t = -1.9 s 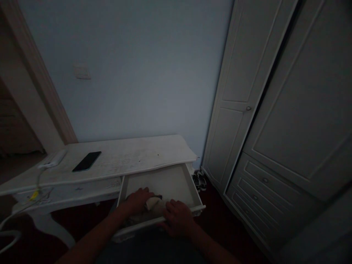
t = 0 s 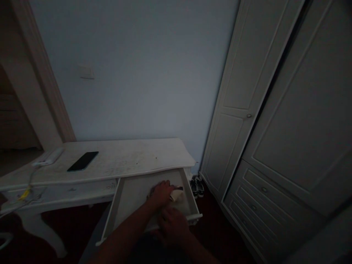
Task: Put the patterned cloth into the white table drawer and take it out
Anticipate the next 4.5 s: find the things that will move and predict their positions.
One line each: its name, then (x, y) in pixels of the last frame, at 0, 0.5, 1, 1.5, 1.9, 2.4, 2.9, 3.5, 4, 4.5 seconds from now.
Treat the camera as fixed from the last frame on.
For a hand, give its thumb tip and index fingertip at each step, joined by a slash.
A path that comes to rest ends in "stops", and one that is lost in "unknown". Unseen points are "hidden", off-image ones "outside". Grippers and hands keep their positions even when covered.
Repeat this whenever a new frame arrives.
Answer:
patterned cloth: (174, 195) (152, 197) (154, 179) (178, 180) (182, 201) (149, 211) (162, 208) (176, 205) (142, 206) (147, 181)
left hand: (170, 195)/(173, 190) (150, 197)/(153, 188) (153, 181)/(153, 178) (177, 185)/(179, 177) (177, 205)/(181, 198) (143, 216)/(149, 212) unknown

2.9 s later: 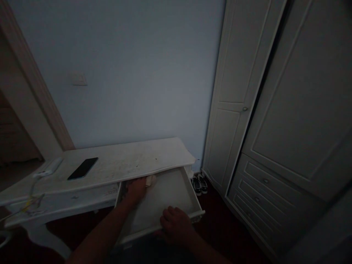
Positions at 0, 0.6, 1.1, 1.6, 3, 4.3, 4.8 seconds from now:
patterned cloth: (166, 207) (179, 203) (146, 207) (149, 182) (131, 190) (132, 192) (152, 210)
right hand: (156, 236)/(163, 223) (155, 236)/(161, 221) (156, 234)/(163, 222) (155, 236)/(163, 223) (131, 195)/(137, 182) (134, 199)/(135, 188) (152, 222)/(145, 218)

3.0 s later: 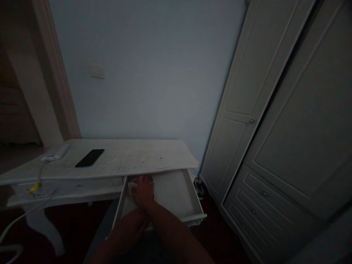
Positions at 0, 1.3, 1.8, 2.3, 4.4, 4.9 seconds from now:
patterned cloth: (134, 186) (133, 188) (153, 208) hidden hidden (133, 194)
left hand: (148, 219)/(151, 220) (150, 225)/(154, 215) (150, 219)/(154, 212) (164, 226)/(169, 211) (148, 234)/(150, 227) (145, 235)/(149, 227)
right hand: (133, 191)/(140, 179) (135, 195)/(136, 184) (152, 221)/(145, 216) unknown

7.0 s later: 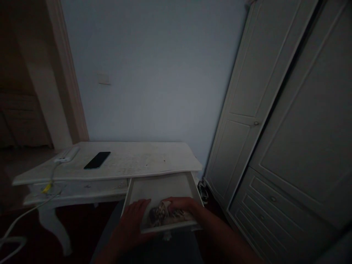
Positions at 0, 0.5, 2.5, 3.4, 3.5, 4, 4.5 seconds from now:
patterned cloth: hidden hidden (153, 226) (167, 223) (166, 225) (169, 213) (140, 194)
white table drawer: (164, 202) (164, 202) (163, 202) (164, 206) (164, 207) (164, 209) (166, 209)
left hand: (151, 231)/(150, 201) (151, 232)/(150, 201) (145, 233)/(147, 228) unknown

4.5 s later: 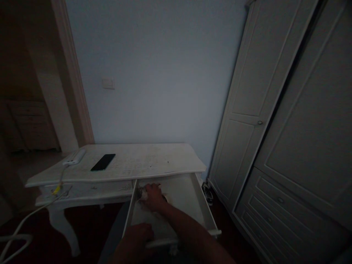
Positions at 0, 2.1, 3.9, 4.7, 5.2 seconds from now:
patterned cloth: (145, 195) hidden hidden (167, 215) (153, 215)
white table drawer: (171, 210) (169, 208) (166, 192) (168, 193) (170, 191)
left hand: (153, 249)/(150, 244) (155, 240)/(155, 207) (160, 202)/(155, 204) (160, 189)/(159, 196) (158, 182)/(157, 197)

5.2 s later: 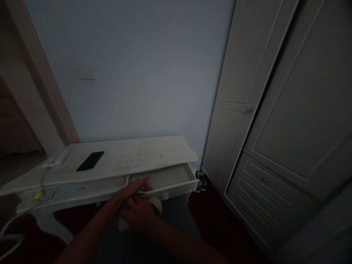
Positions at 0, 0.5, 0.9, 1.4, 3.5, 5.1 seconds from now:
patterned cloth: (147, 208) (193, 197) (183, 199) (202, 195) (210, 201) hidden
white table drawer: (163, 183) (160, 184) (160, 184) (159, 184) (157, 196) (163, 192)
left hand: (150, 176)/(151, 190) (151, 177)/(151, 193) (154, 184)/(146, 195) (168, 190)/(166, 189) (165, 211)/(167, 208) (119, 224)/(120, 221)
right hand: (122, 216)/(118, 209) (189, 203)/(182, 193) (179, 202)/(173, 196) (201, 180)/(200, 173) (200, 183)/(196, 181) unknown

